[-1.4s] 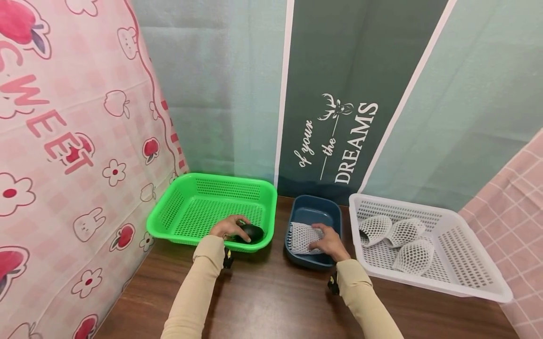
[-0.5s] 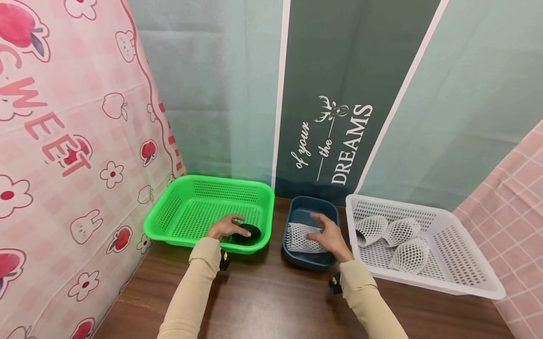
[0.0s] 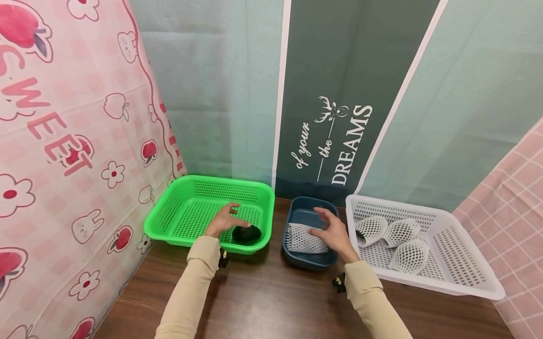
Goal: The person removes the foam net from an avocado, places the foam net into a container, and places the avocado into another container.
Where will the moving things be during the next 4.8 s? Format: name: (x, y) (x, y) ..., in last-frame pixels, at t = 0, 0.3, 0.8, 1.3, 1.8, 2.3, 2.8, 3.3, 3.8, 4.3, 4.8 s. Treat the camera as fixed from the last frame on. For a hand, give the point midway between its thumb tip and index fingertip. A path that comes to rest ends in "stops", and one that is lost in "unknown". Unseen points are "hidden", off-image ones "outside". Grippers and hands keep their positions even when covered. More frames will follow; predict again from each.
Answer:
left hand: (249, 216) (252, 204) (257, 194) (268, 193) (278, 198) (284, 202) (292, 208) (303, 214) (316, 222) (331, 232) (339, 240)
right hand: (318, 222) (324, 218) (336, 217) (351, 215) (367, 218) (381, 223) (391, 231) (401, 238) (409, 243) (420, 244) (422, 246)

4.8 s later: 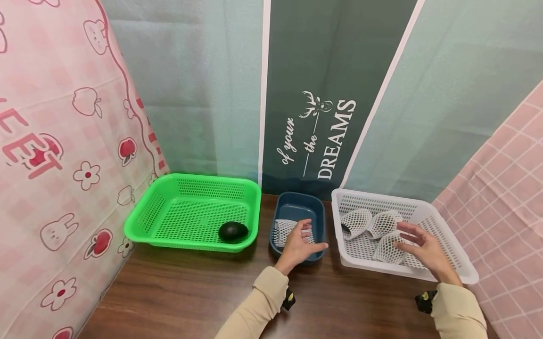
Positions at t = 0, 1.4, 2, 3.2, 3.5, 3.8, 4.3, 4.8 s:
left hand: (326, 234) (347, 244) (349, 244) (355, 250) stops

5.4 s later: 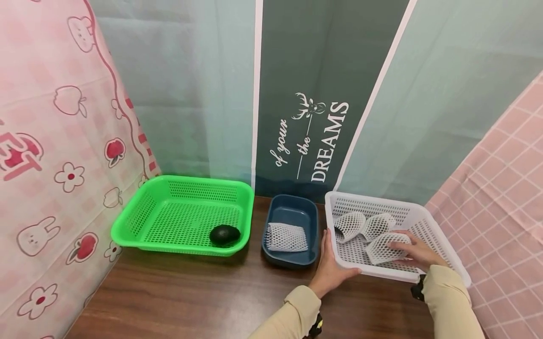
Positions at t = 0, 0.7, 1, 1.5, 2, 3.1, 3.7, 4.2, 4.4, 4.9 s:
dark avocado: (388, 248) (390, 236) (393, 233) (393, 228) (389, 225) (367, 233) (353, 240) (344, 246) (340, 249) (329, 252)
white foam net: (387, 248) (389, 236) (392, 233) (392, 228) (388, 225) (366, 233) (351, 239) (343, 246) (339, 249) (328, 252)
left hand: (350, 250) (347, 246) (344, 240) (337, 235) (328, 230) (319, 236) (318, 241) (319, 239) (320, 238) (324, 243)
right hand: (398, 243) (405, 231) (406, 229) (407, 226) (404, 221) (383, 230) (368, 237) (360, 246) (355, 249) (345, 252)

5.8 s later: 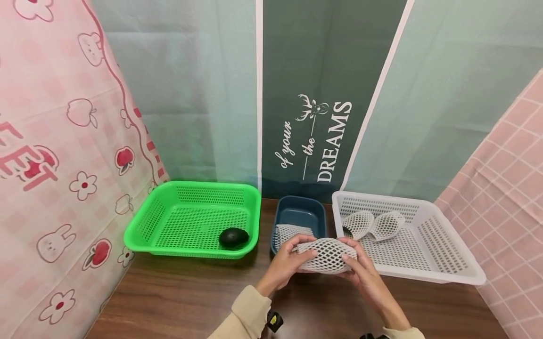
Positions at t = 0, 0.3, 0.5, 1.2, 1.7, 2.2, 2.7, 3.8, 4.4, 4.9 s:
dark avocado: (327, 255) (324, 258) (322, 260) (311, 268) (299, 275) (293, 285) (288, 289) (287, 294) (285, 291) (284, 287)
white foam net: (326, 255) (323, 258) (321, 260) (310, 268) (298, 275) (292, 285) (287, 289) (286, 294) (284, 291) (283, 287)
left hand: (324, 250) (320, 252) (319, 257) (309, 266) (296, 275) (289, 283) (286, 287) (285, 290) (266, 285) (263, 292)
right hand: (349, 249) (345, 252) (343, 257) (332, 266) (318, 274) (310, 285) (307, 289) (305, 295) (307, 293) (307, 290)

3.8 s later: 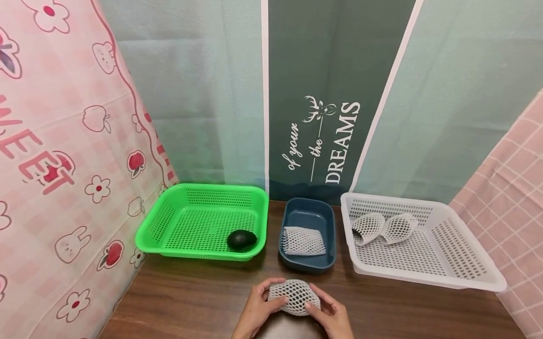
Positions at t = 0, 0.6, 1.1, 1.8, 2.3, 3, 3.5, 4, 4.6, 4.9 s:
dark avocado: (295, 297) (293, 294) (292, 290) (292, 291) (289, 292) (280, 291) (276, 291) (269, 290) (248, 282) (240, 270)
white foam net: (294, 297) (292, 294) (291, 290) (292, 291) (293, 292) (302, 293) (304, 292) (310, 296) (316, 288) (319, 270)
left hand: (292, 293) (274, 288) (271, 295) (279, 295) (277, 295) (282, 295) (286, 293) (279, 293) (258, 285) (250, 272)
right hand: (313, 298) (315, 297) (315, 294) (314, 294) (317, 296) (327, 297) (331, 301) (336, 300) (342, 287) (343, 273)

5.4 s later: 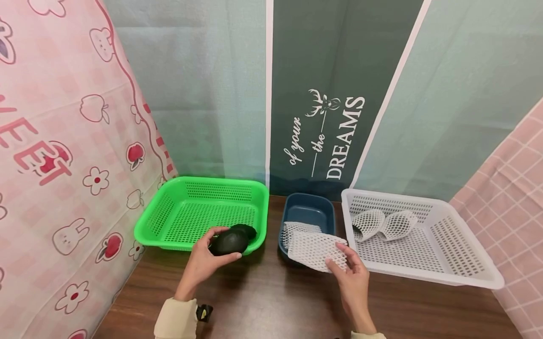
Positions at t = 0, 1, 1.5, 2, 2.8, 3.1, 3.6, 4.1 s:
dark avocado: (229, 243) (217, 219) (217, 221) (216, 221) (218, 229) (219, 231) (219, 234) (217, 235)
white foam net: (317, 250) (312, 235) (307, 235) (303, 236) (302, 241) stops
left hand: (237, 244) (223, 220) (222, 222) (223, 221) (225, 231) (225, 234) (226, 238) (225, 238)
right hand: (338, 254) (331, 236) (324, 237) (317, 238) (304, 240) (302, 246) stops

